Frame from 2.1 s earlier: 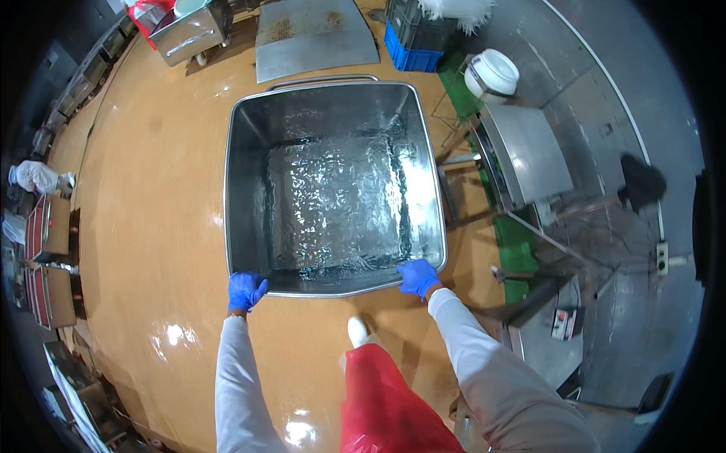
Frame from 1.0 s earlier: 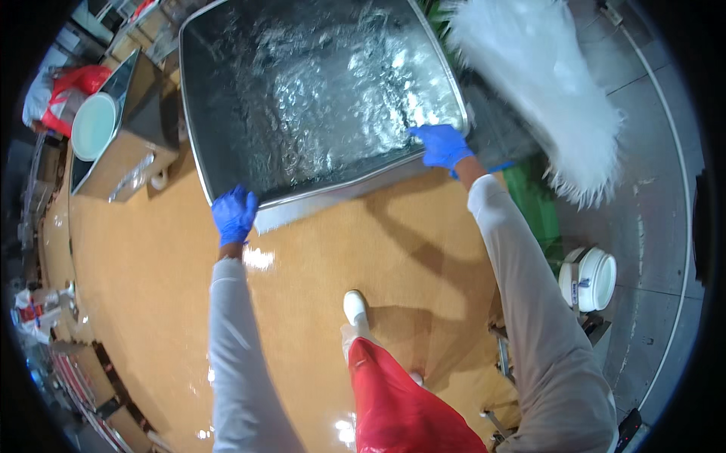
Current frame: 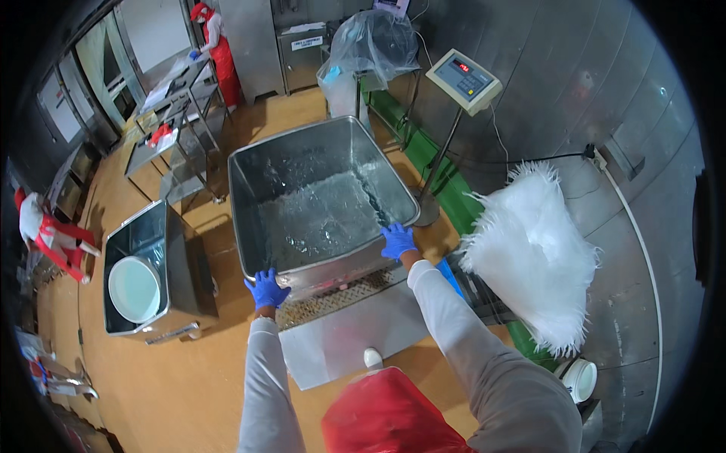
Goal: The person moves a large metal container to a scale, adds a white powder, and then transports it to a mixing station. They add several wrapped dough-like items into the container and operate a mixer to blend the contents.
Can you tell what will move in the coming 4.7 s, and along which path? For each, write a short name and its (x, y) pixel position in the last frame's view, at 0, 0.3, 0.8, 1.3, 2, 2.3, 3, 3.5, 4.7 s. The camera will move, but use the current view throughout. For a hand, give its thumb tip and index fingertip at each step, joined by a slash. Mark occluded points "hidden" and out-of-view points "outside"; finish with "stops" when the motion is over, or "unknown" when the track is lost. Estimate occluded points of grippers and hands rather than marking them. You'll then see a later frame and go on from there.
white plastic bucket: (135, 289) (135, 289) (135, 289) (135, 289) (132, 284) (128, 283) (99, 273) (79, 250) (296, 207)
left hand: (291, 293)/(274, 273) (293, 334)/(280, 319) (227, 429)/(228, 437) (151, 339)/(150, 338) (138, 284)/(139, 284) (151, 282)/(142, 280) (129, 284)/(117, 278) (81, 260)/(83, 258) (126, 355)/(125, 357)
right hand: (387, 257)/(384, 235) (376, 285)/(383, 265) (410, 444)/(418, 445) (296, 322)/(297, 323) (239, 371)/(248, 369) (227, 372)/(236, 371) (220, 355)/(229, 354) (140, 285)/(145, 280) (267, 228)/(282, 216)

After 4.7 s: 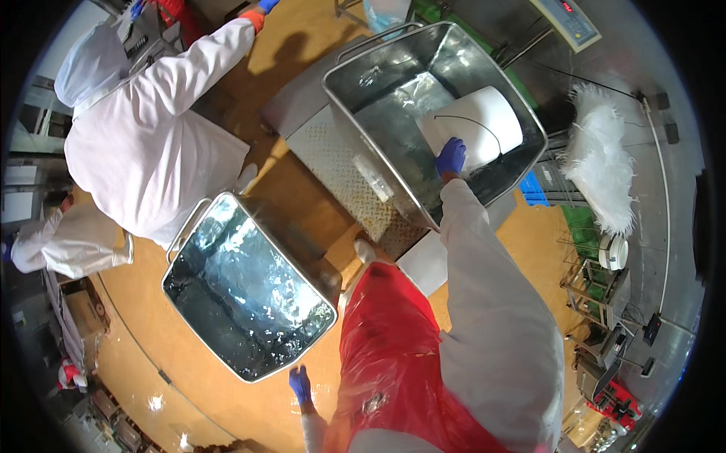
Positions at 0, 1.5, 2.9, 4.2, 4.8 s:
white plastic bucket: (471, 130) (342, 296) (476, 127) (361, 251) (267, 297)
left hand: (299, 368)/(298, 371) (300, 317)/(315, 307) (311, 336)/(321, 339) (354, 301)/(352, 287) (289, 348)/(280, 334)
right hand: (427, 154)/(445, 139) (300, 322)/(291, 314) (451, 135)/(470, 124) (307, 325)/(323, 288) (431, 310)/(434, 302)

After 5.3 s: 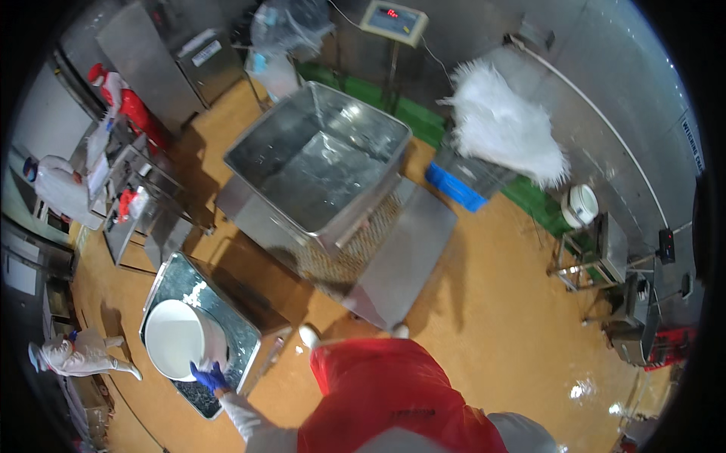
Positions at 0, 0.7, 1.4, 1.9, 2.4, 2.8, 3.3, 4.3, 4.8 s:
large stainless steel wheeled tub: (318, 164) (328, 177) (352, 221) (401, 241) (459, 258) (523, 296) (561, 338) (597, 390) (611, 398)
white plastic bucket: (185, 340) (207, 361) (207, 361) (207, 361) (207, 361) (207, 361) hidden hidden hidden
left hand: (191, 364)/(192, 359) (347, 219)/(331, 225) (389, 245)/(373, 255) (450, 299)/(444, 295) (504, 325)/(499, 323) (543, 381)/(543, 370) (561, 406)/(567, 398) (611, 371)/(611, 371) (622, 378)/(622, 378)
right hand: (455, 399)/(458, 399) (381, 183)/(376, 173) (422, 203)/(420, 199) (476, 244)/(470, 243) (525, 284)/(522, 282) (543, 374)/(541, 366) (559, 404)/(562, 395) (592, 411)/(590, 413) (602, 424)/(602, 425)

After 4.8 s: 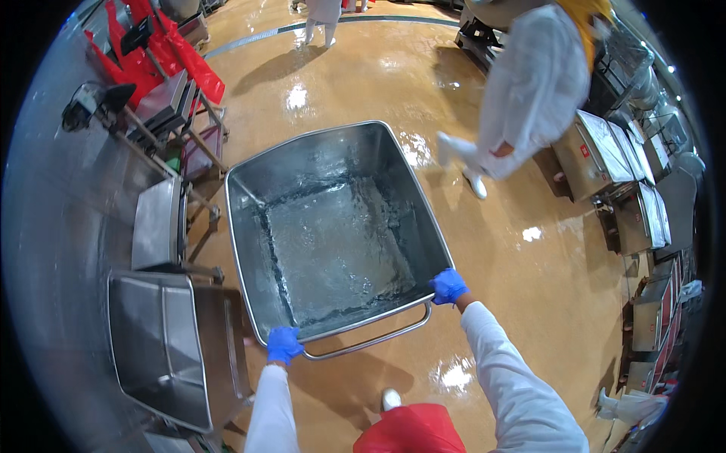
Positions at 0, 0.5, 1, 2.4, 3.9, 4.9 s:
large stainless steel wheeled tub: (337, 234) (294, 110) (273, 57) (246, 10) outside outside
left hand: (300, 344)/(297, 331) (267, 173)/(261, 176) (250, 90)/(246, 98) (233, 18)/(231, 22) outside/(226, 0) outside
right hand: (435, 297)/(437, 289) (378, 144)/(382, 142) (330, 65)/(333, 64) (273, 9)/(276, 9) outside outside

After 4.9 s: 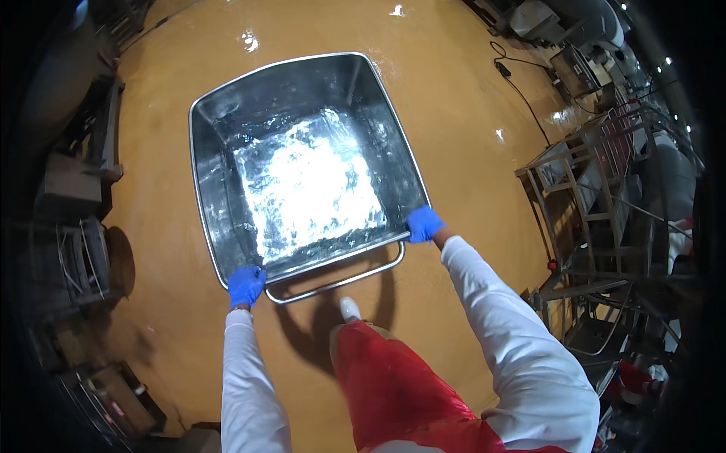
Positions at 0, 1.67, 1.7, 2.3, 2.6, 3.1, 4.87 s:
large stainless steel wheeled tub: (306, 173) outside outside outside outside outside outside
left hand: (265, 274)/(259, 277) outside outside outside outside outside outside
right hand: (407, 238)/(414, 230) outside outside outside outside outside outside

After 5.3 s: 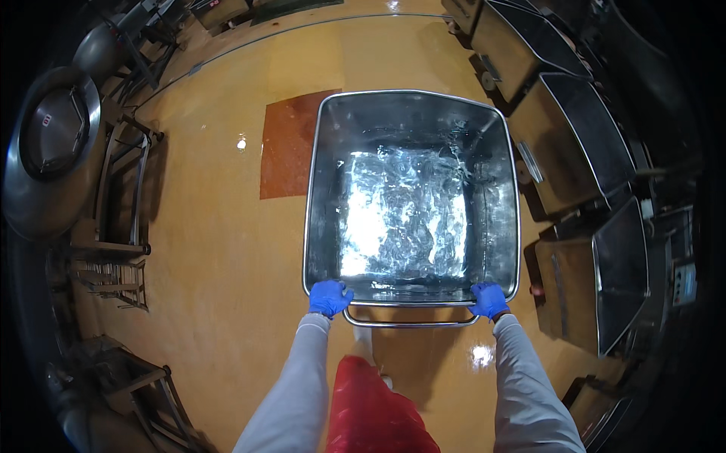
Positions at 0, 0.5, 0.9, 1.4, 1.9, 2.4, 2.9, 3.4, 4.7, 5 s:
large stainless steel wheeled tub: (411, 202) (409, 70) (404, 20) outside outside outside outside outside outside outside
left hand: (352, 298)/(343, 298) (367, 117)/(358, 125) (368, 43)/(361, 47) outside outside outside outside outside outside outside
right hand: (472, 309)/(474, 295) (472, 141)/(474, 133) (452, 56)/(452, 55) (434, 4)/(436, 5) outside outside outside outside outside outside

